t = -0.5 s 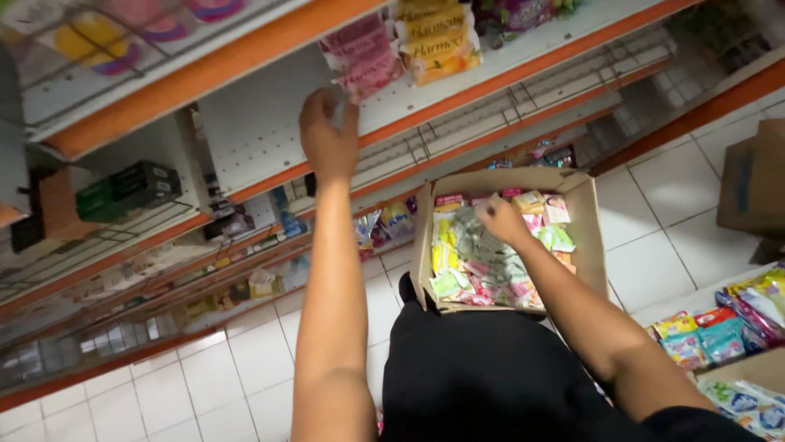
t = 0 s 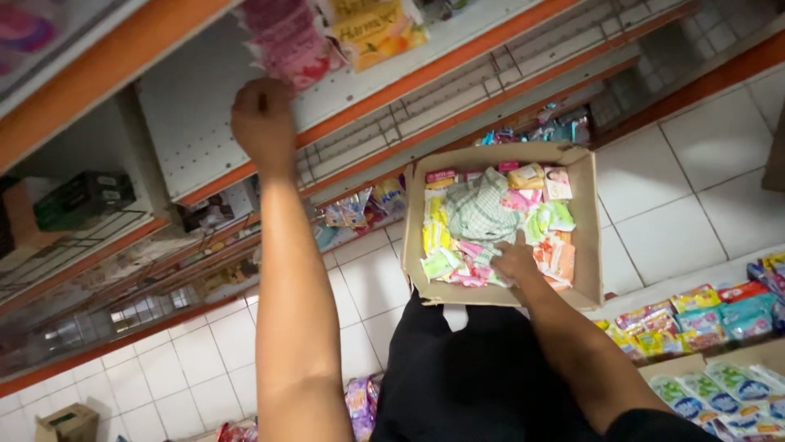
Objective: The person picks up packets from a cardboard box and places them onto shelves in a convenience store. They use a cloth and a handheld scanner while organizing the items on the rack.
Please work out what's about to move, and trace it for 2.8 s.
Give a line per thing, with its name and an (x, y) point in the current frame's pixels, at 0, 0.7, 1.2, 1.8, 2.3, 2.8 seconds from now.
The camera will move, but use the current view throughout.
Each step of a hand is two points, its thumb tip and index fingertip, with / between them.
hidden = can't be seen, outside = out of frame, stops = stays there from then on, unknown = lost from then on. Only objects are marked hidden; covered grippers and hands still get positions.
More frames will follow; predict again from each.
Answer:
green and white checked cloth: (481, 211) (539, 230) (587, 329) (500, 235) (470, 206) (491, 227)
pink soap packet: hidden hidden hidden hidden (480, 251) (457, 250)
left hand: (272, 82)/(278, 84) (470, 255)/(462, 251) (506, 261)/(474, 241) (483, 253)/(490, 245) (466, 246)/(476, 237) (454, 231)/(448, 219)
right hand: (491, 258)/(496, 242) (590, 257)/(597, 250) (617, 393)/(607, 391) (497, 278)/(513, 257) (498, 203)/(501, 206) (498, 221)/(497, 225)

